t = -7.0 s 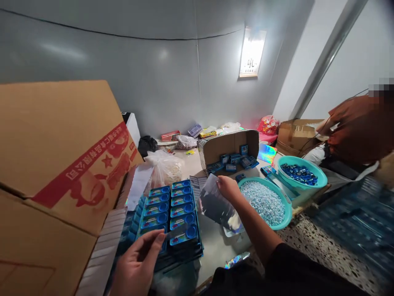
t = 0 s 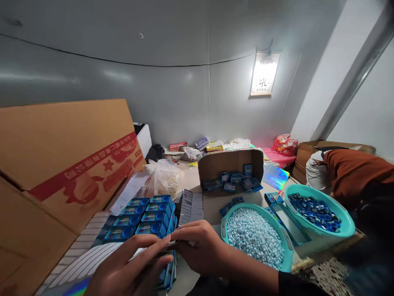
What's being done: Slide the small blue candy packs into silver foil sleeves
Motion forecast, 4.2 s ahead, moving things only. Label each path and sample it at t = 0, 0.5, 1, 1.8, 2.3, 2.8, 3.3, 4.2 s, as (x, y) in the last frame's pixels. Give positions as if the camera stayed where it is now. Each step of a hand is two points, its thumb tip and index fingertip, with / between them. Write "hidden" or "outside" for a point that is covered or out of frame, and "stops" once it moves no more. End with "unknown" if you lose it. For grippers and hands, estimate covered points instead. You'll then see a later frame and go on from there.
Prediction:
holographic silver foil sheet: (83, 270) outside (88, 258) (96, 251) (95, 255) (180, 211) (214, 228) (202, 224)
small silver foil strip: hidden hidden hidden (169, 223) (169, 229) (155, 230) (139, 221) (151, 233)
left hand: (163, 253)/(171, 237) (140, 268)/(157, 249) (153, 250)/(159, 233) (157, 240)/(166, 236) (161, 243)/(168, 241) (141, 233)/(138, 234) (121, 227)/(126, 220) (146, 229)/(142, 226)
right hand: (170, 245)/(161, 251) (161, 251)/(145, 258) (167, 241)/(151, 244) (172, 231)/(168, 228) (171, 229)/(169, 226) (212, 198)/(212, 201) (230, 205)/(228, 204) (153, 235)/(159, 230)

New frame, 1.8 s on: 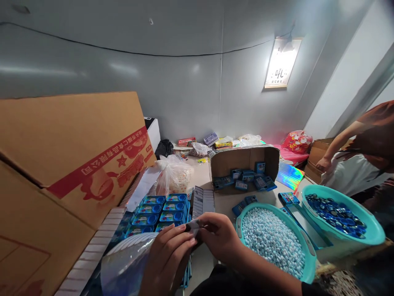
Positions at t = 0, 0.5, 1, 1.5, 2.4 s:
holographic silver foil sheet: (126, 261) (127, 266) (200, 212) (232, 229) (226, 228)
small silver foil strip: (193, 226) (195, 234) (181, 234) (164, 224) (174, 235)
left hand: (182, 245)/(193, 241) (186, 248)/(195, 247) (167, 238)/(163, 238) (149, 233)/(149, 221) (170, 232)/(162, 225)
right hand: (196, 235)/(191, 231) (198, 234)/(193, 229) (232, 199)/(230, 201) (247, 205)/(244, 203) (177, 238)/(180, 232)

